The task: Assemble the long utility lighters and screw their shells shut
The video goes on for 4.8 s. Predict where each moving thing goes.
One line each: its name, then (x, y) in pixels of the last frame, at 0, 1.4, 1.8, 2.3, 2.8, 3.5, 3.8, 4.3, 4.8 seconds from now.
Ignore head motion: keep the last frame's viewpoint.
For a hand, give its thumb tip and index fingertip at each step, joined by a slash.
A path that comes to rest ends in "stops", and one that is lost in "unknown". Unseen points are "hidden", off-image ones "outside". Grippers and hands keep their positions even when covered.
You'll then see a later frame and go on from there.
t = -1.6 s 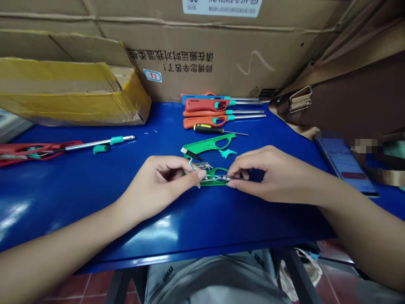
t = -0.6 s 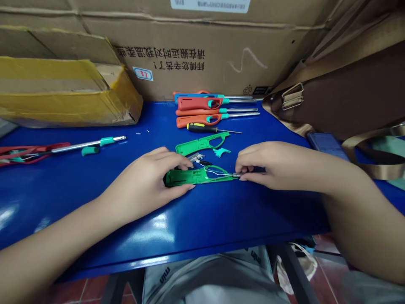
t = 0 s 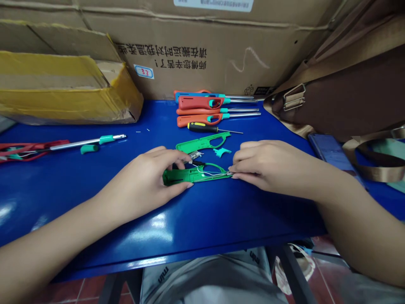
left hand: (193, 182)/(192, 164) (191, 185)/(194, 171) (194, 187)/(199, 173) (195, 188)/(201, 178) (195, 188)/(204, 179) (193, 184)/(203, 175) (193, 179)/(201, 173) (195, 179)/(201, 176) (196, 178)/(200, 179)
right hand: (237, 174)/(240, 181) (229, 189)/(226, 195) (218, 186)/(226, 188) (217, 185)/(212, 183) (218, 183)/(210, 183) (220, 182)/(218, 183) (221, 181)/(215, 181) (212, 178)/(206, 175) (210, 177)/(207, 175)

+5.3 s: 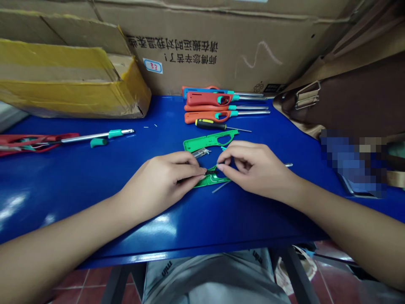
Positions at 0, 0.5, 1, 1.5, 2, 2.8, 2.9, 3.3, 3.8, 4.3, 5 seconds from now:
teal plastic trigger: (223, 149) (228, 149) (226, 155) (229, 150) (225, 152) (230, 146) (231, 146) (221, 172) (215, 176) (216, 175) (221, 175)
left hand: (203, 177)/(209, 176) (201, 176)/(208, 175) (202, 178)/(209, 173) (200, 175)/(207, 171) (203, 175)/(208, 171) (202, 175)/(208, 173) (201, 175)/(207, 173) (202, 175)/(206, 176) (203, 176)/(206, 176) (206, 175)/(211, 177) (206, 188)/(220, 174)
right hand: (222, 164)/(220, 166) (232, 156)/(233, 149) (235, 153)/(236, 158) (230, 157)/(234, 151) (225, 151)/(231, 151) (233, 146)/(236, 141) (235, 151)/(238, 144) (236, 173)/(238, 176) (229, 181)/(234, 186) (228, 180)/(233, 187) (234, 179)/(241, 186)

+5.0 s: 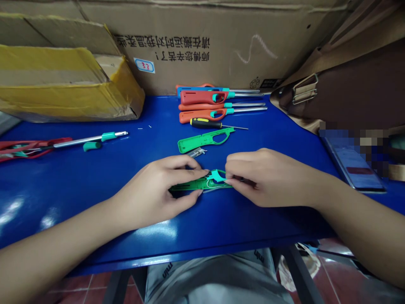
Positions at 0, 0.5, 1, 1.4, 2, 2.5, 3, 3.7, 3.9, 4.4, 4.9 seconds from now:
left hand: (201, 189)/(216, 174) (200, 190)/(212, 180) (201, 191)/(210, 180) (201, 194)/(207, 184) (198, 191)/(202, 182) (201, 187)/(209, 174) (200, 187)/(207, 180) (201, 186)/(210, 183) (201, 188)/(207, 187) (199, 188)/(208, 186) (200, 189)/(210, 186)
right hand: (231, 180)/(237, 186) (230, 182)/(239, 190) (232, 183)/(241, 195) (233, 185)/(235, 195) (222, 181)/(216, 180) (218, 175)/(219, 170) (226, 185)/(223, 189) (235, 188)/(237, 191) (234, 188)/(236, 191) (237, 175)/(235, 182) (237, 175)/(235, 182)

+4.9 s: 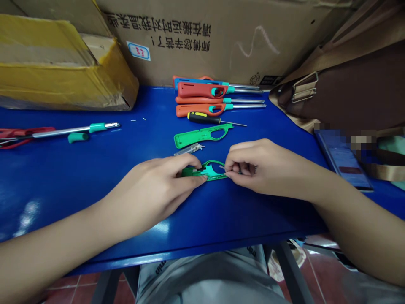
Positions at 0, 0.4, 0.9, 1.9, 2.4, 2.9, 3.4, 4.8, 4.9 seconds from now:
green lighter shell with metal nozzle and wiring: (201, 172) (201, 172) (201, 172) (193, 176) (198, 173) (202, 174) (201, 176) (201, 182) (201, 181)
clear lighter fuel tank: (189, 149) (189, 149) (189, 149) (189, 155) (191, 156) (195, 163) (195, 161) (200, 167) (200, 166)
left hand: (197, 185)/(207, 182) (196, 185)/(206, 180) (195, 184)/(204, 180) (190, 158)/(190, 150) (190, 162)/(195, 156) (194, 170)/(197, 167) (193, 168)/(199, 164) (199, 167)/(194, 183) (199, 166)/(196, 180)
right hand: (235, 172)/(232, 179) (231, 171)/(231, 176) (230, 172)/(230, 177) (230, 172)/(231, 177) (236, 169)/(239, 174) (232, 167)/(226, 170) (221, 166)/(221, 173) (219, 166)/(225, 171) (219, 166)/(226, 171)

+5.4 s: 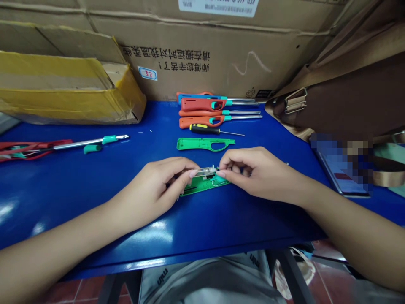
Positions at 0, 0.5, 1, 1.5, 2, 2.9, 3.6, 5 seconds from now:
right hand: (219, 174)/(223, 178) (221, 175)/(224, 181) (221, 176)/(225, 183) (222, 178)/(225, 185) (221, 178)/(225, 185) (221, 178)/(221, 186) (220, 179)/(223, 188) (221, 176)/(218, 185)

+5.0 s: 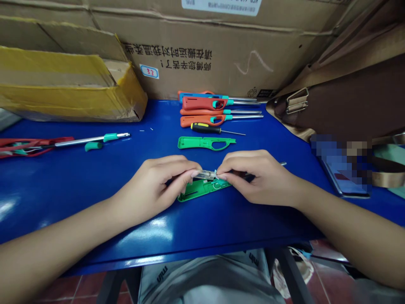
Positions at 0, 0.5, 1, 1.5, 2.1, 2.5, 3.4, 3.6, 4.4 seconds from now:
green lighter shell with metal nozzle and wiring: (202, 187) (201, 185) (200, 186) (204, 190) (204, 186) (203, 183) (205, 180) (206, 180) (205, 177)
clear lighter fuel tank: (204, 175) (201, 169) (202, 173) (201, 180) (194, 189) (198, 185) (197, 182) (196, 180) (192, 175)
left hand: (197, 172)/(204, 174) (195, 168)/(202, 169) (196, 172)/(203, 172) (196, 184)/(205, 180) (196, 194)/(203, 191) (196, 187)/(201, 186) (197, 185)/(208, 180) (197, 187)/(213, 183) (196, 186)/(212, 182)
right hand: (222, 175)/(219, 183) (223, 171)/(219, 175) (224, 175)/(220, 180) (224, 177)/(218, 175) (222, 189)/(215, 178) (219, 187)/(214, 176) (223, 180)/(213, 175) stops

